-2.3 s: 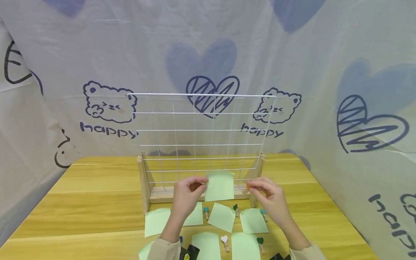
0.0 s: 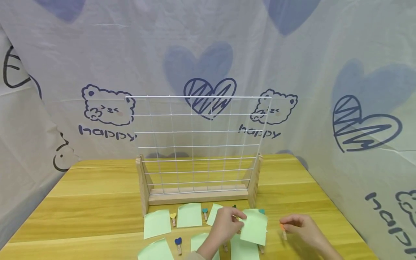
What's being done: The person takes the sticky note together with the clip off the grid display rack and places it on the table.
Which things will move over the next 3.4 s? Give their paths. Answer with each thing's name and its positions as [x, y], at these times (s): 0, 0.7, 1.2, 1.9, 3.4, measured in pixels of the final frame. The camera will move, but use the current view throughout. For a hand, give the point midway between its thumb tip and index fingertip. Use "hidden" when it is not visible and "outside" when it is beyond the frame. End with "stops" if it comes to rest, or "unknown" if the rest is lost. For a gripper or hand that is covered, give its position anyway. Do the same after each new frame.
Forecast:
light green sticky note: [254, 227] [265, 238] [275, 239] [282, 242] [283, 246]
wooden clip with orange heart: [283, 230] [289, 234] [291, 234] [295, 238] [295, 238]
left hand: [242, 217] [252, 227] [260, 230] [265, 233] [264, 234]
right hand: [276, 219] [282, 224] [285, 224] [288, 227] [287, 220]

